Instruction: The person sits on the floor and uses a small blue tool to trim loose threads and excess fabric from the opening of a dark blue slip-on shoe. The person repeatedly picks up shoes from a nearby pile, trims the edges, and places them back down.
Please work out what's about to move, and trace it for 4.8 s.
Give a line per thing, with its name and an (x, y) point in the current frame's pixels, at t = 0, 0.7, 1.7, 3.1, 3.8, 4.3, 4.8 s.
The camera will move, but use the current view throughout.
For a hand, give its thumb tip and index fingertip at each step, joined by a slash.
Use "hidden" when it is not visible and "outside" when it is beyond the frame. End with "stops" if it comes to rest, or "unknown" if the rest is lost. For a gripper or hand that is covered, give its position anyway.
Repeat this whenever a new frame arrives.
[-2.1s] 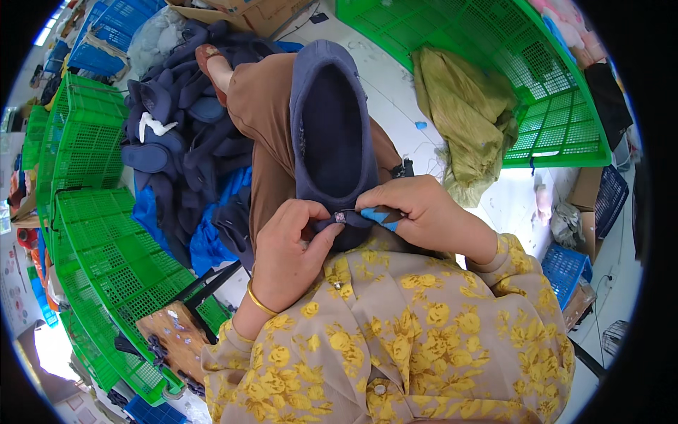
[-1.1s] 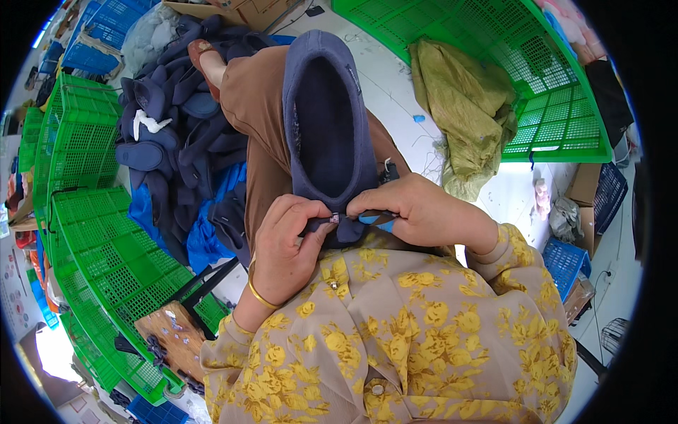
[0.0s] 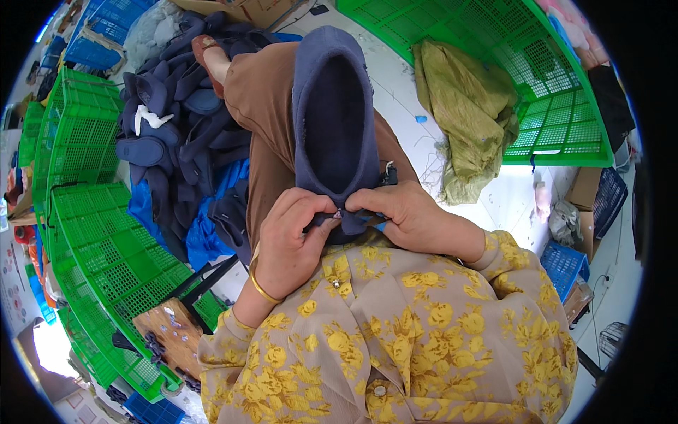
black thread snips: (374, 218) (368, 216) (418, 174) (354, 218) (362, 221) (351, 218) (356, 216)
left hand: (332, 220)/(331, 210) (333, 221)/(333, 210) (319, 223)/(325, 209) (328, 232)/(332, 222) (317, 226)/(328, 212) stops
right hand: (381, 218)/(350, 207) (374, 217)/(354, 205) (367, 195)/(366, 192) (368, 220)/(363, 212) (373, 226)/(355, 208) (367, 222)/(347, 208) (363, 221)/(346, 206)

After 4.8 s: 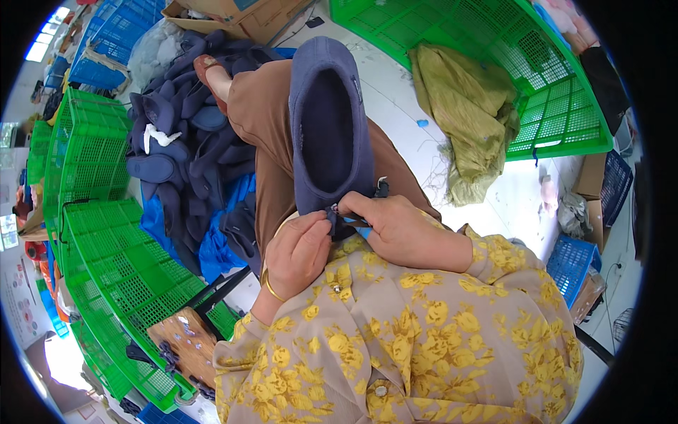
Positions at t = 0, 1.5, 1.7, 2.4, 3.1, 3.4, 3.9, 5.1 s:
dark blue slip-on shoe: (329, 136) (330, 135) (330, 134) (334, 134) (334, 134) (333, 133) (331, 119) (320, 192)
black thread snips: (357, 220) (329, 197) (326, 211) (319, 200) (320, 205) (328, 216) (358, 147) (415, 172)
dark blue fabric bow with gem: (334, 210) hidden hidden hidden hidden hidden (337, 208) (328, 146)
left hand: (324, 233)/(327, 221) (326, 244)/(333, 228) (323, 240)/(329, 223) (324, 242)/(332, 225) (328, 242)/(336, 225) (327, 239)/(335, 223) (307, 209)/(317, 185) (307, 150)/(310, 146)
right hand: (365, 225)/(347, 211) (342, 209)/(332, 201) (339, 207)/(327, 201) (339, 205)/(326, 201) (331, 210)/(327, 201) (334, 207)/(327, 200) (324, 160)/(317, 166) (390, 179)/(386, 180)

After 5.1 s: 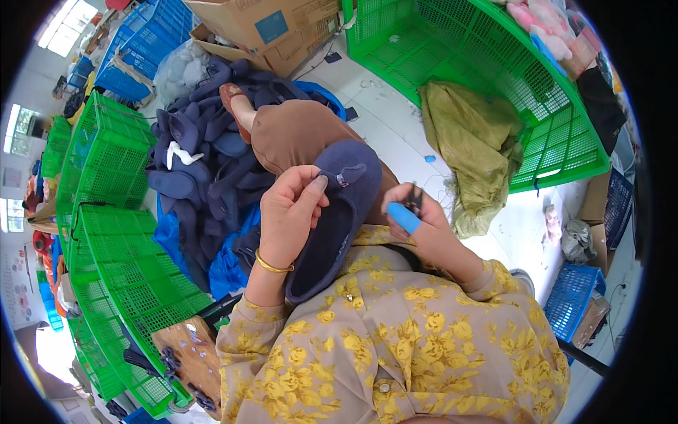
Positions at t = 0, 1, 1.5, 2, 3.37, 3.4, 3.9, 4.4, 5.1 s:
black thread snips: (413, 201) (475, 213) (409, 221) (413, 171) (376, 145) (375, 146) (402, 131) (429, 163) (379, 171)
left hand: (322, 180)/(325, 177) (321, 167)/(320, 173) (329, 170)/(327, 176) (335, 162)/(325, 173) (329, 168)/(329, 167) (330, 172)/(330, 169) (324, 180)/(329, 180) (322, 177)/(326, 180) (317, 181)/(319, 179)
right hand: (392, 208)/(388, 208) (446, 218)/(451, 206) (382, 237)/(391, 240) (372, 180)/(396, 194) (347, 168)/(366, 167) (346, 167)/(365, 166) (375, 133)/(385, 142) (403, 170)/(407, 157) (360, 184)/(356, 175)

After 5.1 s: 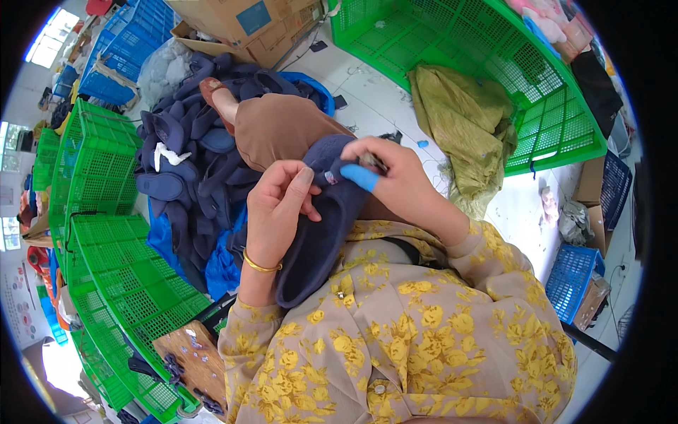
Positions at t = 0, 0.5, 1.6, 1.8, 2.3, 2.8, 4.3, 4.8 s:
black thread snips: (374, 161) (378, 191) (369, 181) (373, 196) (362, 206) (364, 208) (343, 198) (340, 201)
dark blue fabric bow with gem: (329, 178) (332, 195) (349, 197) (347, 208) (336, 205) (333, 202) (333, 201) (334, 207)
left hand: (308, 175)/(311, 172) (315, 206)/(316, 195) (332, 215)/(335, 197) (331, 216)/(341, 204) (326, 221)/(335, 210) (325, 221)/(332, 212) (325, 215)/(331, 207) (327, 224)/(333, 216)
right hand: (354, 175)/(349, 166) (361, 208)/(351, 188) (373, 185)/(364, 181) (367, 191)/(365, 202) (358, 202)/(366, 221) (353, 195)/(361, 216) (352, 193)/(364, 197) (356, 194)/(369, 200)

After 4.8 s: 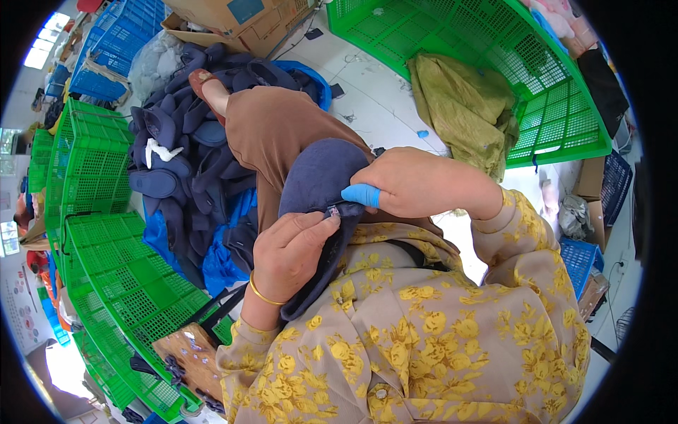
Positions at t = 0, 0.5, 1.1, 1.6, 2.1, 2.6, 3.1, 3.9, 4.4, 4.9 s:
black thread snips: (340, 201) (339, 204) (365, 203) (443, 157) (458, 220) (384, 190) (362, 192) (325, 256) (339, 275) (374, 237)
dark blue fabric bow with gem: (334, 212) (337, 215) (309, 215) (324, 233) (324, 264) stops
left hand: (327, 226)/(332, 219) (329, 229)/(336, 224) (305, 224)/(297, 208) (317, 244)/(316, 230) outside (300, 267)/(314, 259) (251, 252)/(278, 243) (293, 252)/(293, 255) (294, 263)/(282, 280) (284, 272)/(262, 275)
right hand: (357, 194)/(371, 199) (357, 200)/(365, 202) (345, 235)/(342, 220) (418, 169)/(417, 179) (426, 254)/(436, 272) (352, 222)/(365, 242) (335, 206)/(346, 219) (313, 269)/(318, 257) (321, 293)/(340, 277) (338, 252)/(351, 261)

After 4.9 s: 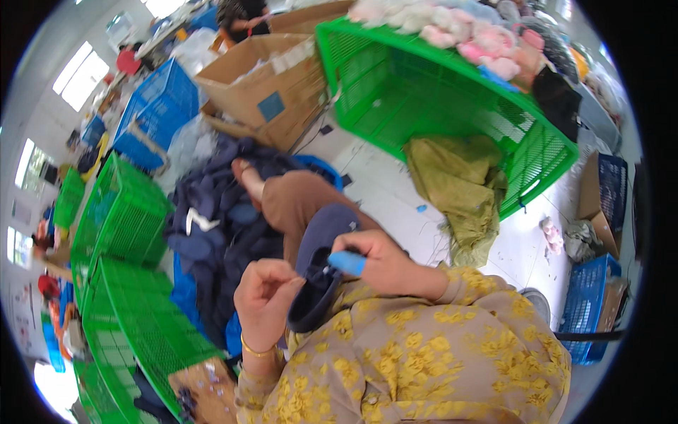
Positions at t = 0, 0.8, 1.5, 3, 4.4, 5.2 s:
black thread snips: (353, 252) (440, 190) (384, 244) (518, 304) (549, 312) (378, 269)
dark blue fabric bow with gem: (325, 270) (325, 270) (326, 270) (313, 271) (320, 276) (308, 278)
left hand: (300, 280)/(286, 277) (290, 292)/(290, 287) (316, 281)/(317, 270) (309, 285)/(305, 274) (315, 293)/(310, 281) (311, 293)/(299, 286)
right hand: (331, 261)/(341, 269) (435, 194)/(429, 196) (364, 258)/(363, 243) (523, 392)/(513, 393) (500, 388)/(492, 400) (359, 286)/(338, 261)

